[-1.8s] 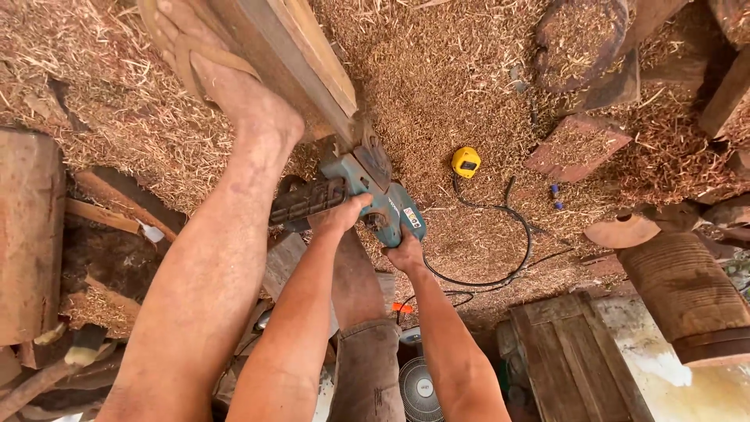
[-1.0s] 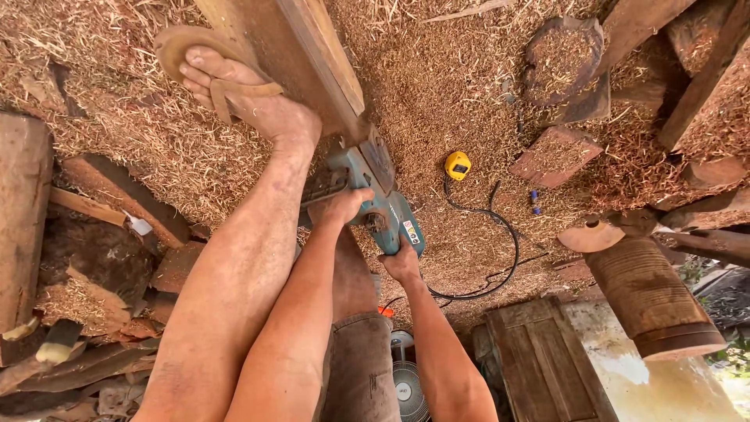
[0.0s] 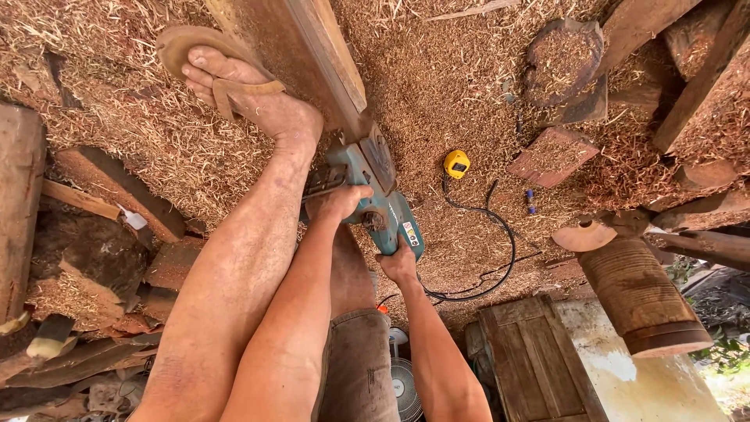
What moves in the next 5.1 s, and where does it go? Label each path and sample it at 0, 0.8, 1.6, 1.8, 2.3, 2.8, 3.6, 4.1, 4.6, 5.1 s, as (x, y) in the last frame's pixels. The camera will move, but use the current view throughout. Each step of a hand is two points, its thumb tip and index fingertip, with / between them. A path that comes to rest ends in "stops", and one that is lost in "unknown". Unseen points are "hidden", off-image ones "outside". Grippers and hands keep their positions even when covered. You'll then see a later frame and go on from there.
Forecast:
right hand: (373, 258)/(392, 236) (376, 259)/(395, 237) (376, 259)/(391, 242) (378, 259)/(391, 245) (376, 262)/(390, 246) (377, 264)/(389, 251) (378, 266)/(390, 252) stops

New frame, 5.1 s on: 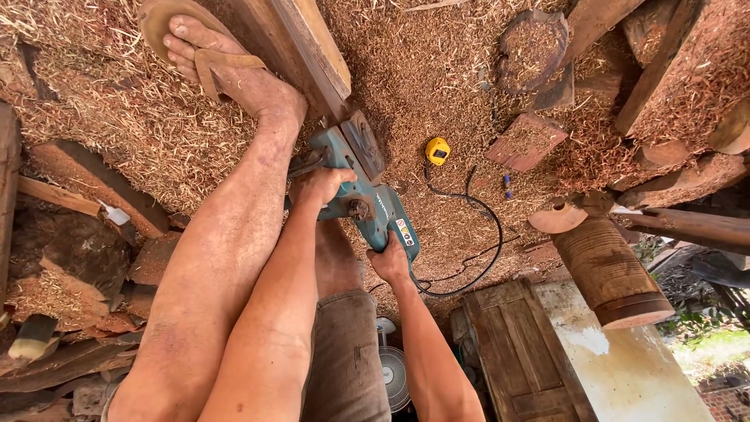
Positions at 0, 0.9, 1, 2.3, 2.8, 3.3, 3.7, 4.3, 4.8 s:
left hand: (365, 183)/(340, 181) (362, 182)/(337, 181) (363, 181)/(336, 181) (360, 180)/(336, 181) (361, 182)/(335, 181) (357, 181)/(330, 180) (357, 184)/(330, 183) (358, 178)/(331, 183) (355, 171)/(325, 180)

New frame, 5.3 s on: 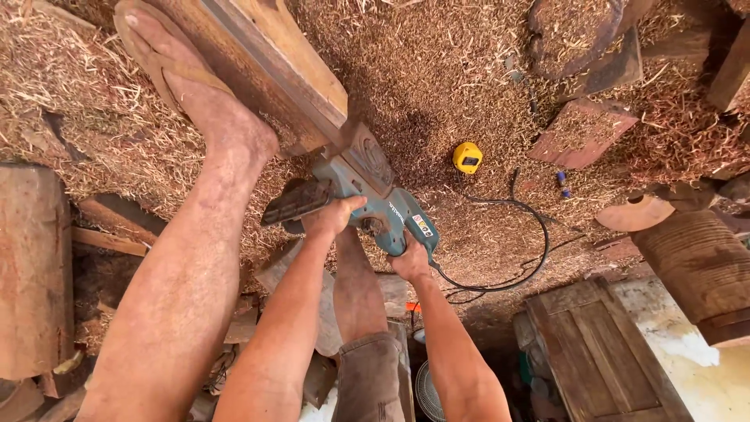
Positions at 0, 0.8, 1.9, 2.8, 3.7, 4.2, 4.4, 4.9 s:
teal electric chainsaw: (368, 195) (359, 199) (356, 195) (342, 183) (347, 203) stops
left hand: (369, 189)/(346, 202) (358, 202)/(331, 207) (371, 197)/(338, 206) (342, 188)/(332, 187) (355, 212)/(332, 215) (354, 210)/(327, 209) stops
right hand: (388, 256)/(396, 241) (374, 266)/(386, 251) (367, 258)/(383, 242) (358, 237)/(363, 229) (358, 260)/(365, 251) (362, 264)/(364, 255) stops

